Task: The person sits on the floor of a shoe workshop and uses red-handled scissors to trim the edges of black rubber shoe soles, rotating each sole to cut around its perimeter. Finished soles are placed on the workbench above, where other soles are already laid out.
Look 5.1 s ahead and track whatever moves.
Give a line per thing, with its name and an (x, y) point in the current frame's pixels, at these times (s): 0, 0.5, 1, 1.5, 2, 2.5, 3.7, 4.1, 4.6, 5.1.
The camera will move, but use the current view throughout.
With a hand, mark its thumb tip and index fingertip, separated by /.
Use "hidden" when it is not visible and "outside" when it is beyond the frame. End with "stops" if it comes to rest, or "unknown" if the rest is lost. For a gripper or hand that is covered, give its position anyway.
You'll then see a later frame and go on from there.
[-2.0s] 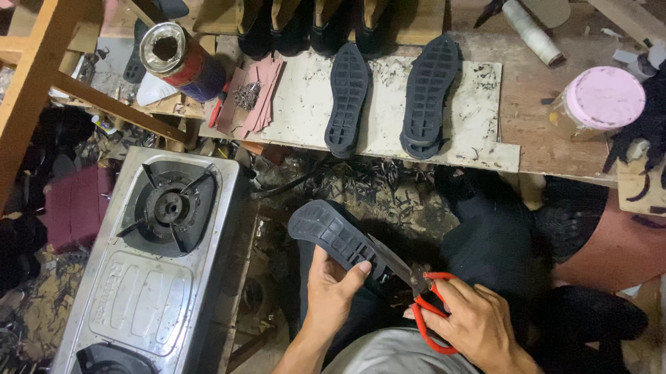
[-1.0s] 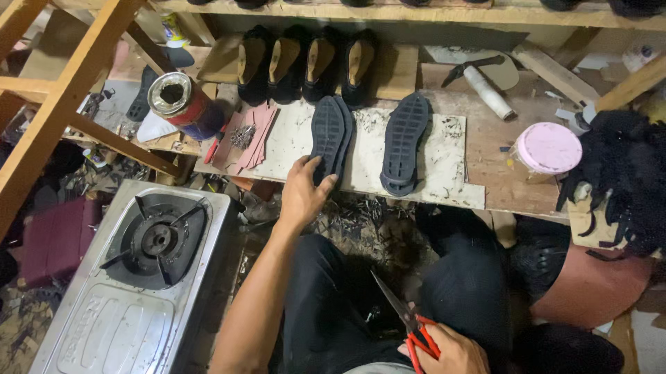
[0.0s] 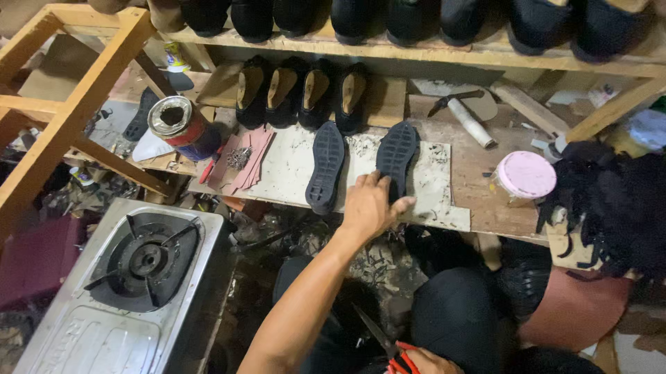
red-handled scissors: (391, 350) (410, 341) (397, 329) (386, 332) (409, 352) (393, 362) (398, 351) (396, 360) (390, 347) (388, 348)
black rubber sole: (394, 161) (354, 221) (301, 277) (311, 291) (307, 288) (304, 289) (317, 290) (328, 295) (330, 304) (333, 309)
left hand: (412, 202)/(382, 180) (366, 265)/(378, 236) (325, 285)/(320, 269) (326, 309)/(318, 279) (315, 318)/(314, 290) (315, 319)/(314, 291) (336, 317)/(335, 294) (343, 321)/(342, 300) (336, 312)/(330, 292) (338, 317)/(331, 298)
right hand: (368, 353)/(383, 336) (393, 349)/(407, 329) (390, 360)/(401, 335) (378, 371)/(388, 322) outside/(404, 356) outside/(397, 363) outside/(402, 344) outside/(397, 363) outside/(398, 360) outside/(392, 343)

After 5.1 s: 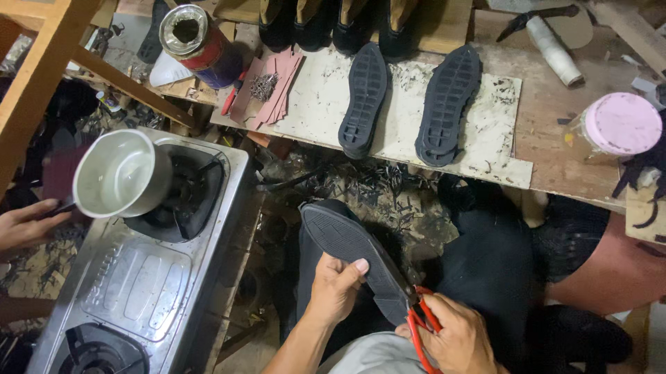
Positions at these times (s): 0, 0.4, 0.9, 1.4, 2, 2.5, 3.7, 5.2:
red-handled scissors: (411, 298) (420, 301) (427, 300) (403, 283) (411, 291) (409, 291) (414, 296) (440, 317)
black rubber sole: (359, 258) (366, 257) (372, 258) (361, 259) (356, 261) (361, 269) (367, 275) (355, 296)
left hand: (362, 264)/(356, 245) (370, 265)/(364, 242) (355, 249)/(353, 227) (356, 260)/(352, 235) (348, 260)/(348, 234) (355, 271)/(358, 247) (360, 271)/(371, 251) (354, 297)/(359, 287)
right hand: (396, 327)/(416, 293) (408, 328)/(417, 303) (412, 320)/(427, 313) (394, 317)/(412, 278) (405, 324)/(417, 285) (404, 326)/(413, 286) (404, 329)/(415, 294) (449, 360)/(460, 332)

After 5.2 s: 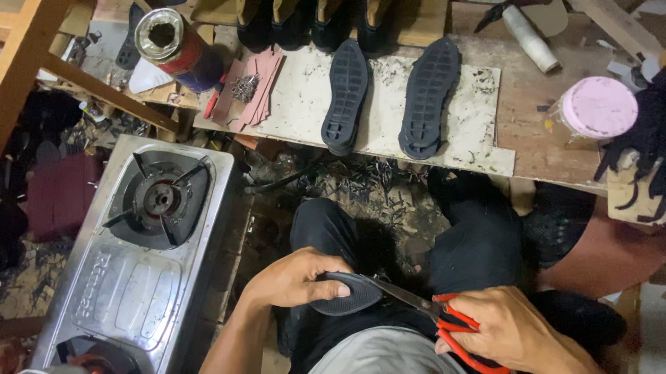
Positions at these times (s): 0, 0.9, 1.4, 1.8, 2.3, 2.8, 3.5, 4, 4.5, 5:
red-handled scissors: (434, 309) (425, 262) (414, 291) (410, 297) (412, 297) (418, 301) (416, 308) (420, 308) (421, 304) (418, 284)
black rubber sole: (348, 293) (376, 244) (327, 219) (326, 230) (335, 238) (369, 245) (357, 252) (370, 267) (368, 259) (374, 266)
left hand: (346, 295)/(351, 283) (361, 264)/(370, 231) (334, 243)/(320, 209) (332, 252)/(319, 217) (339, 260)/(328, 225) (357, 260)/(355, 225) (349, 258)/(344, 235) (364, 261)/(364, 232) (367, 253)/(368, 228) (372, 260)/(374, 235)
right hand: (444, 351)/(453, 322) (408, 294)/(412, 282) (407, 326)/(418, 287) (401, 326)/(412, 285) (407, 331)/(418, 299) (404, 313)/(413, 294) (410, 332)/(421, 315) (407, 329)/(412, 300) (409, 313)/(407, 302) (413, 303)/(408, 298)

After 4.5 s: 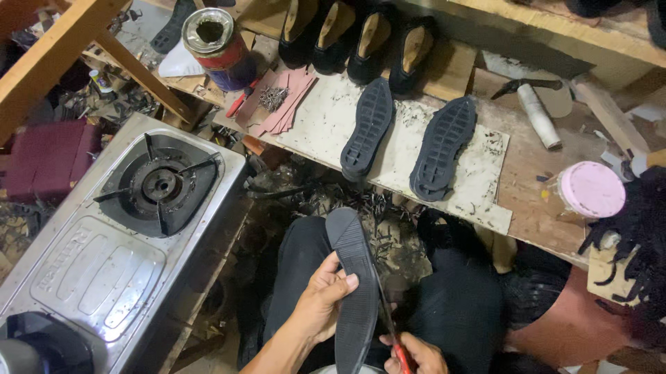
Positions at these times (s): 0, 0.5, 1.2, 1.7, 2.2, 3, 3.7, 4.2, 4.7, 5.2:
red-handled scissors: (395, 341) (396, 320) (392, 317) (399, 330) (412, 327) (399, 308) (408, 326) (417, 343) (427, 336) (402, 328)
black rubber sole: (357, 286) (361, 293) (358, 285) (350, 292) (339, 279) (330, 319) (322, 339) (316, 356) (314, 350) (378, 101)
left hand: (357, 279)/(362, 254) (360, 287)/(366, 263) (343, 278)/(354, 266) (344, 295)/(356, 277) (340, 316)/(349, 247) (327, 255)/(370, 257) (340, 280)/(352, 341) (344, 299)/(376, 340) (349, 296)/(377, 321) (359, 156)/(330, 123)
right hand: (382, 348)/(382, 336) (388, 339)/(383, 332) (374, 346)/(398, 304) (390, 369)/(406, 322) (400, 360)/(421, 336) (391, 341)/(414, 304) (407, 362)/(426, 328) outside/(439, 356) (430, 371)/(438, 338) (396, 353)/(412, 332)

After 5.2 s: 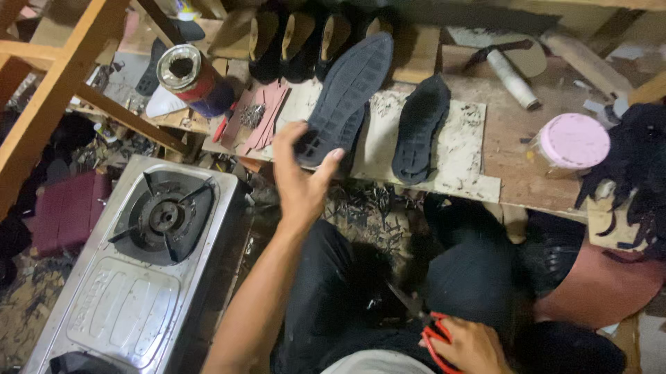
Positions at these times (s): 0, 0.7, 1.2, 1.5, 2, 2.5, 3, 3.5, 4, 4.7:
red-handled scissors: (423, 315) (422, 306) (426, 305) (425, 305) (419, 312) (411, 300) (409, 317) (417, 332) (416, 324) (411, 326)
black rubber sole: (344, 100) (342, 123) stops
black rubber sole: (420, 128) (420, 128) (420, 117) (427, 107) (368, 226) (335, 245) (323, 252) (319, 251) (324, 252) (325, 260)
left hand: (340, 155)/(306, 129) (355, 157)/(317, 139) (429, 168)/(408, 152) (387, 127)/(387, 110) (385, 269)/(395, 251) (350, 261)/(351, 238) (349, 281)/(350, 254) (346, 292)/(346, 256) (342, 275)/(343, 259) (338, 268)/(335, 250)
right hand: (420, 341)/(434, 317) (406, 319)/(415, 295) (405, 315)/(414, 289) (408, 317)/(415, 291) (410, 326)/(416, 300) (397, 324)/(412, 277) (397, 353)/(414, 302) (414, 369)/(426, 343) (407, 358)/(421, 310) (410, 349)/(412, 321)

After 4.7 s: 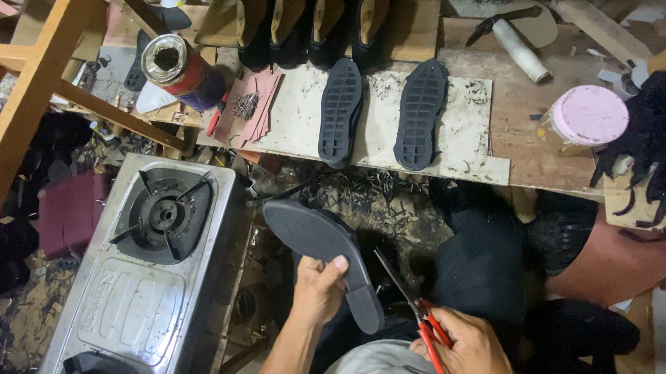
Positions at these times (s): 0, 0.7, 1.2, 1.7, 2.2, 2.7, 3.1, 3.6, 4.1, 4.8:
red-handled scissors: (419, 314) (424, 310) (417, 300) (414, 313) (412, 310) (416, 312) (417, 305) (416, 304) (423, 309) (436, 317)
black rubber sole: (329, 253) (356, 274) (354, 263) (362, 275) (365, 282) (369, 287) (368, 279) (371, 284) (369, 284) (359, 291)
left hand: (343, 260)/(339, 241) (366, 289)/(366, 267) (349, 264)/(344, 240) (357, 277)/(354, 255) (358, 285)/(357, 260) (367, 295)/(370, 270) (358, 278)/(363, 266) (362, 283)/(367, 272) (364, 282)/(369, 271) (353, 290)/(361, 281)
right hand: (419, 337)/(420, 309) (421, 335)/(422, 318) (406, 333)/(422, 291) (406, 337)/(420, 302) (409, 338)/(420, 304) (409, 347)/(420, 301) (411, 344)/(421, 301) (409, 341)/(420, 302) (418, 345)/(426, 302) (432, 354)/(444, 322)

